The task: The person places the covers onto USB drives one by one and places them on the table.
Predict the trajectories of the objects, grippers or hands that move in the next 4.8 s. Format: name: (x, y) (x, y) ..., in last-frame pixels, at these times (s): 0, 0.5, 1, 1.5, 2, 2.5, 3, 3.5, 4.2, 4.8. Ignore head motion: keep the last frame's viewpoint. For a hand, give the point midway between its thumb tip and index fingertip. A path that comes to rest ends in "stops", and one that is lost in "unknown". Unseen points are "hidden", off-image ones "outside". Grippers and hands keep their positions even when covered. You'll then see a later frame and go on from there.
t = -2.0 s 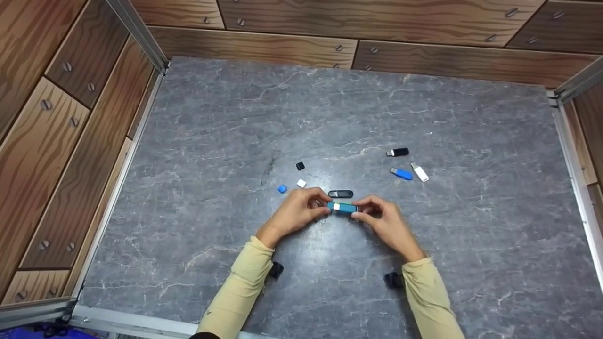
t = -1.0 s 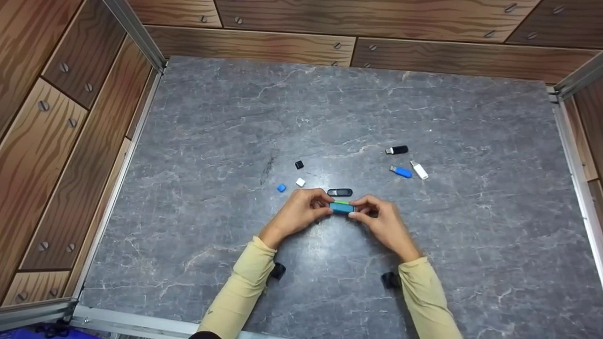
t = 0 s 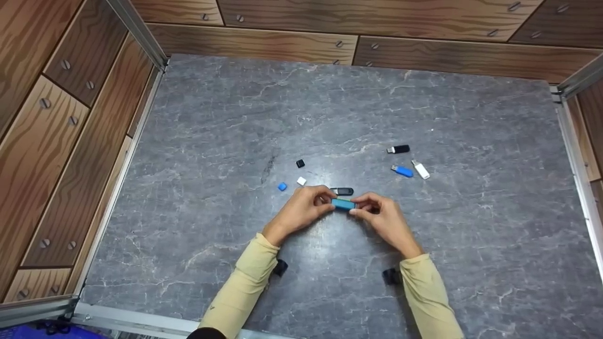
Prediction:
teal USB drive: (346, 204) (346, 192) (345, 182) stops
teal USB cap: (334, 202) (335, 190) (335, 180) stops
left hand: (344, 207) (345, 194) (343, 185) (341, 182) (340, 183) (339, 183) (339, 180) (319, 173) (302, 176) (295, 185)
right hand: (358, 210) (360, 198) (360, 187) (358, 183) (357, 183) (357, 183) (357, 182) (359, 180) (372, 176) (398, 171)

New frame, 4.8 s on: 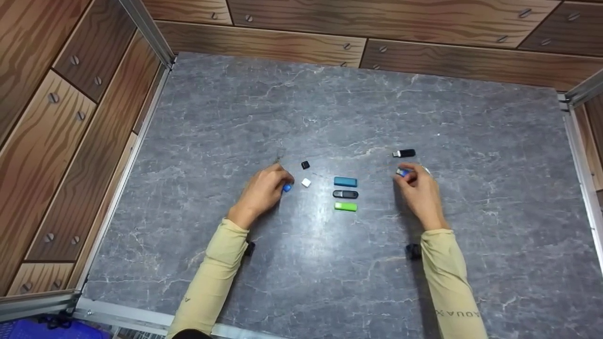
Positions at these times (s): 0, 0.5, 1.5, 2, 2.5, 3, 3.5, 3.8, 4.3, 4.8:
blue USB drive: (405, 173) (408, 175) (408, 176) (407, 175) (406, 177) (405, 177) (401, 177) (394, 179) (375, 186) (359, 193)
blue USB cap: (286, 187) (286, 187) (287, 187) (286, 184) (292, 183) (295, 185) (295, 187) (297, 187) (304, 189) (314, 194)
left hand: (299, 186) (299, 192) (299, 193) (301, 189) (305, 189) (306, 191) (306, 192) (308, 192) (314, 194) (323, 199)
right hand: (403, 175) (416, 177) (416, 183) (416, 183) (415, 184) (414, 185) (411, 184) (404, 187) (387, 193) (371, 200)

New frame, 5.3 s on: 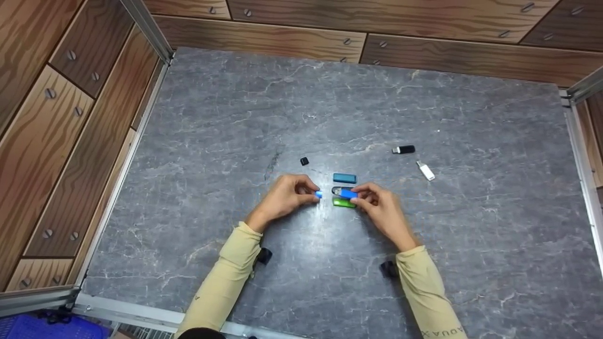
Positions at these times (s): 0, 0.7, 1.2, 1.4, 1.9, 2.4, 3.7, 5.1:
blue USB drive: (347, 193) (340, 198) (340, 199) (340, 201) (340, 203) (342, 202) (348, 170) (347, 166)
blue USB cap: (318, 194) (325, 196) (327, 198) (328, 199) (329, 201) (332, 200) (339, 169) (338, 165)
left hand: (327, 200) (333, 202) (336, 204) (336, 205) (338, 207) (340, 206) (346, 175) (343, 170)
right hand: (359, 200) (354, 202) (351, 205) (352, 206) (352, 208) (354, 207) (362, 175) (360, 172)

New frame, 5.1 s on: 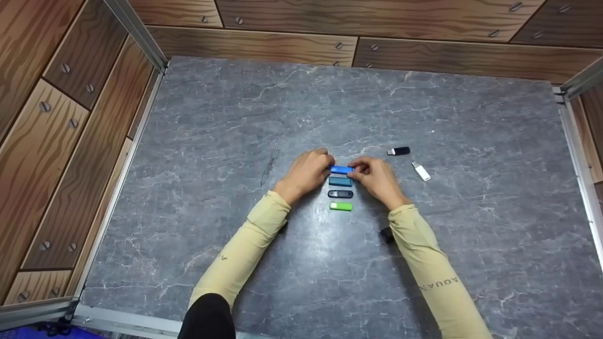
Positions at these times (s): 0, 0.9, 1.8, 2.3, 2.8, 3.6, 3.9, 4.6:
left hand: (339, 173) (315, 178) (313, 183) (318, 182) (317, 187) (315, 186) (316, 190) (317, 193)
right hand: (356, 175) (357, 173) (359, 171) (362, 167) (366, 166) (367, 167) (370, 169) (373, 169)

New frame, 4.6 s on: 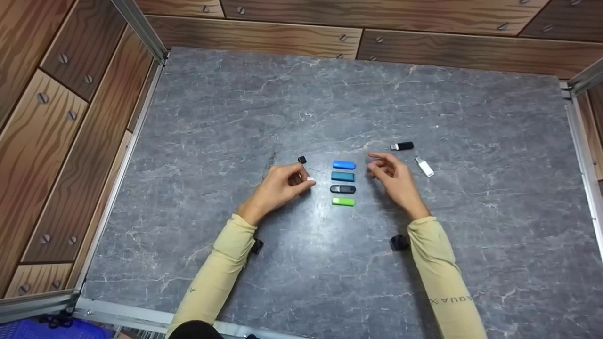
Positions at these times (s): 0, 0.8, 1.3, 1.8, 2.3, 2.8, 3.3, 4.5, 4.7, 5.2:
white USB drive: (425, 167) (425, 167) (425, 167) (425, 167) (424, 166) (424, 166) (425, 167) (372, 183) (365, 184) (353, 189)
white USB cap: (311, 179) (310, 177) (309, 176) (308, 175) (305, 174) (302, 171) (304, 174) (318, 181) (322, 183) (334, 186)
left hand: (319, 188) (321, 183) (319, 184) (317, 181) (314, 179) (311, 178) (313, 181) (326, 189) (331, 190) (340, 193)
right hand: (376, 164) (376, 165) (378, 166) (380, 165) (413, 161) (434, 170) (433, 176) (385, 191) (378, 193) (367, 197)

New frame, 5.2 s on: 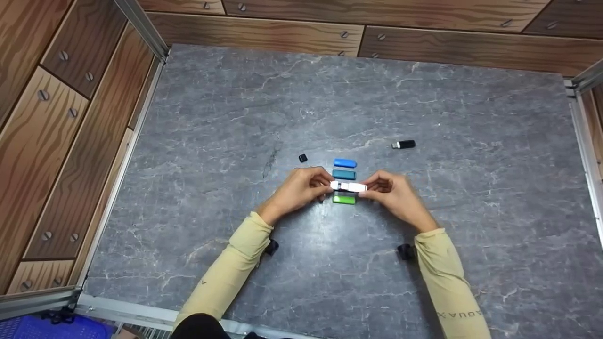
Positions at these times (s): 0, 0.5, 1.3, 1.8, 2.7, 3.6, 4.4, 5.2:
white USB drive: (354, 187) (352, 187) (351, 187) (351, 186) (350, 168) (350, 149) stops
white USB cap: (334, 185) (337, 186) (339, 186) (341, 184) (339, 167) (341, 148) stops
left hand: (341, 191) (344, 192) (347, 193) (348, 191) (347, 173) (347, 154) (345, 155) (331, 147)
right hand: (368, 195) (364, 195) (361, 195) (363, 193) (362, 176) (364, 155) stops

